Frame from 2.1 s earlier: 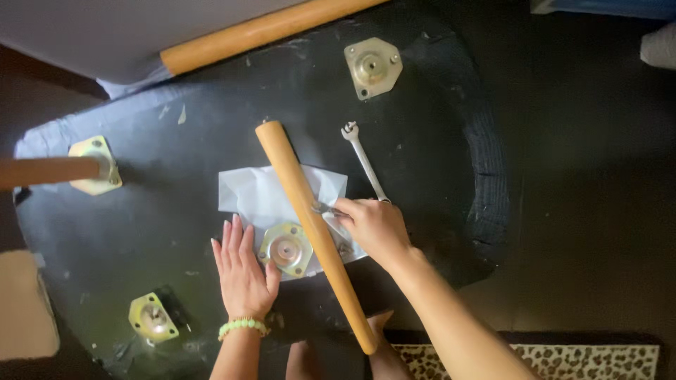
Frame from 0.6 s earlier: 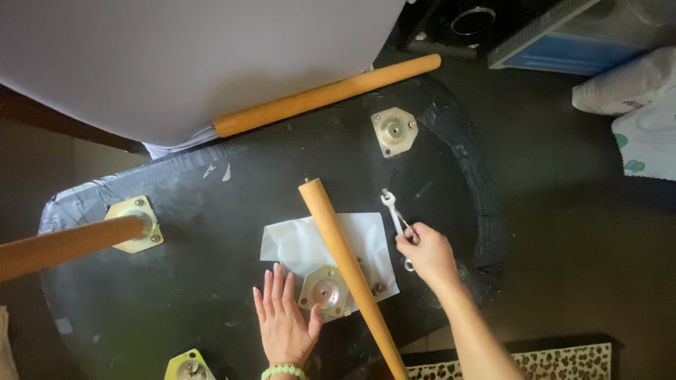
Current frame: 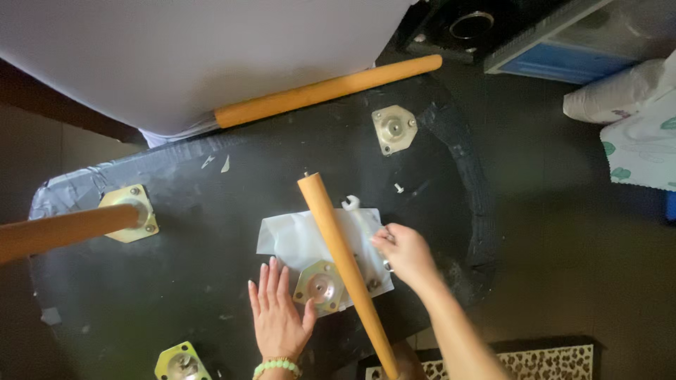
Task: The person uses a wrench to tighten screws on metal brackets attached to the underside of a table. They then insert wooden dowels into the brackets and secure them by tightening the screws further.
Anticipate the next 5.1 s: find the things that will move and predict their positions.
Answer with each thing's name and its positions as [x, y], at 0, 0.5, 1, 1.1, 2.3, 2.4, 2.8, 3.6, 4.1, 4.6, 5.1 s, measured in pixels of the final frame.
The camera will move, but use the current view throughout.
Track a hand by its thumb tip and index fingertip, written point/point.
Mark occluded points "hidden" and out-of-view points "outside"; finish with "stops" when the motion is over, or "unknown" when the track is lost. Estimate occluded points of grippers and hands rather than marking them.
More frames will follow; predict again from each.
small steel wrench: [389, 236] [403, 183] [345, 135] [354, 129] [423, 138] [424, 138] [434, 130] [421, 98] [440, 120] [416, 147] [416, 144]
large steel combination wrench: [369, 232] [354, 239] stops
short steel bolt: [399, 188] [405, 186] [348, 137] [347, 126] [330, 121] stops
left hand: [311, 299]/[282, 268] [300, 272]/[262, 248] [297, 206]/[227, 203] [301, 209]/[226, 202] [306, 211]/[226, 197] [307, 212]/[225, 198] [305, 213]/[225, 197] [303, 215]/[225, 201] stops
right hand: [372, 241]/[378, 242] [394, 193]/[405, 186] [339, 143]/[349, 138] [347, 137]/[359, 126] [423, 145]/[423, 128] [423, 145]/[422, 128] [434, 137]/[429, 122] [424, 96]/[413, 99] [440, 124]/[441, 105] [414, 154]/[420, 137] [415, 149]/[418, 134]

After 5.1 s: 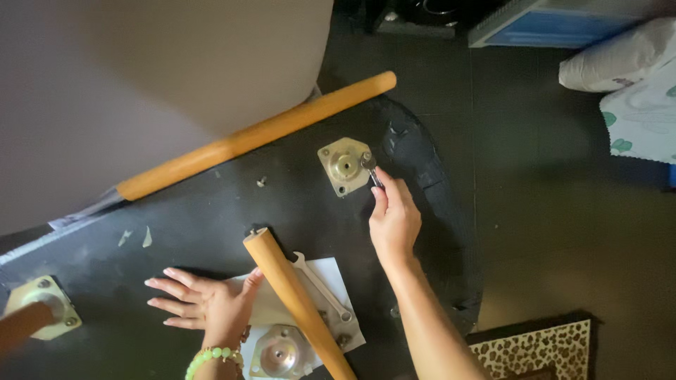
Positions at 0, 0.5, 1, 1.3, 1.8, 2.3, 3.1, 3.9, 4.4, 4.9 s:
small steel wrench: [377, 183] [390, 159] [391, 168] [392, 174] [377, 179] [373, 181] [377, 180] [384, 174] [383, 172] [382, 169]
right hand: [377, 188]/[379, 172] [398, 160]/[388, 153] [369, 125]/[360, 126] [392, 182]/[392, 163] [374, 188]/[376, 167] [369, 190]/[371, 171] [378, 185]/[372, 172] [391, 175]/[379, 173] [392, 173]/[380, 170] [388, 166]/[380, 169]

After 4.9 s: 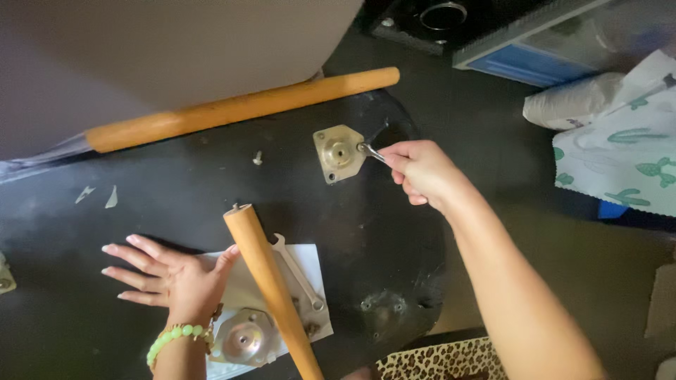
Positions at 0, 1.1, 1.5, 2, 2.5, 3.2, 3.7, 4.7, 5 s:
small steel wrench: [381, 158] [377, 147] [367, 143] [371, 148] [370, 147] [364, 148] [367, 147] [341, 157] [337, 157]
right hand: [390, 156]/[378, 158] [381, 146]/[378, 149] [381, 138]/[375, 139] [376, 143]/[370, 147] [376, 148]/[374, 145] [367, 150]/[365, 147] [371, 150]/[370, 144] [341, 163]/[336, 146] [339, 166]/[337, 152]

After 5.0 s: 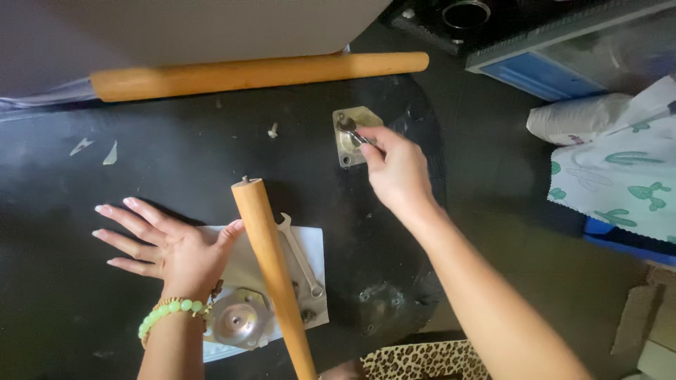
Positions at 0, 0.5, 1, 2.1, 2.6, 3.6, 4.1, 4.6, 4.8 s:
small steel wrench: [363, 140] [388, 151] [401, 128] [397, 160] [400, 155] [411, 118] [395, 93] [384, 160] [387, 159]
right hand: [365, 150]/[364, 135] [392, 161]/[388, 145] [382, 133]/[396, 138] [397, 169]/[398, 154] [391, 159]/[398, 150] [406, 130]/[415, 116] [409, 110]/[404, 94] [382, 176]/[384, 153] [384, 175]/[386, 156]

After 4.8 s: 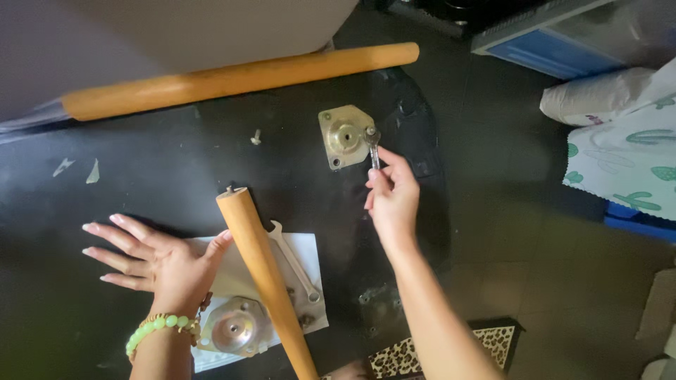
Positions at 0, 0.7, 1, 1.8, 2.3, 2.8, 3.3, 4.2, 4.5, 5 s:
small steel wrench: [375, 158] [398, 125] [394, 113] [371, 118] [381, 166] [395, 136] [391, 116] [376, 113] [364, 114] [373, 141]
left hand: [233, 235]/[110, 221] [235, 235]/[113, 220] [235, 237]/[114, 220] [236, 241]/[116, 226] [234, 237]/[113, 220] [232, 237]/[107, 223] [234, 238]/[111, 225] [230, 244]/[109, 232] [229, 245]/[100, 230] [224, 243]/[93, 227]
right hand: [372, 176]/[374, 156] [405, 124]/[396, 119] [400, 109]/[396, 104] [392, 118]/[381, 109] [379, 184]/[381, 158] [407, 146]/[394, 130] [417, 115]/[385, 116] [370, 89]/[361, 92] [342, 54]/[334, 45] [286, 188]/[275, 175]

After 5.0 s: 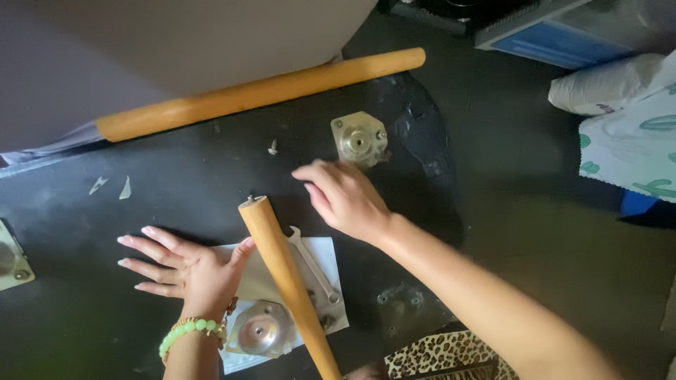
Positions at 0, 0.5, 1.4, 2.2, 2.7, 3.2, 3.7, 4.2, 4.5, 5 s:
small steel wrench: [391, 140] [402, 167] [397, 163] [411, 129] [395, 110] [399, 106] [392, 164] [394, 153] [399, 149] [385, 129]
short steel bolt: [381, 134] [381, 134] [380, 137] [383, 137] [387, 135] [381, 136] [381, 136] [377, 131] [371, 136] [368, 140]
right hand: [313, 187]/[303, 175] [424, 164]/[414, 150] [405, 181]/[402, 162] [432, 128]/[421, 124] [402, 98]/[391, 105] [436, 100]/[408, 95] [403, 180]/[392, 172] [408, 167]/[402, 151] [412, 151]/[396, 137] [413, 135]/[401, 123]

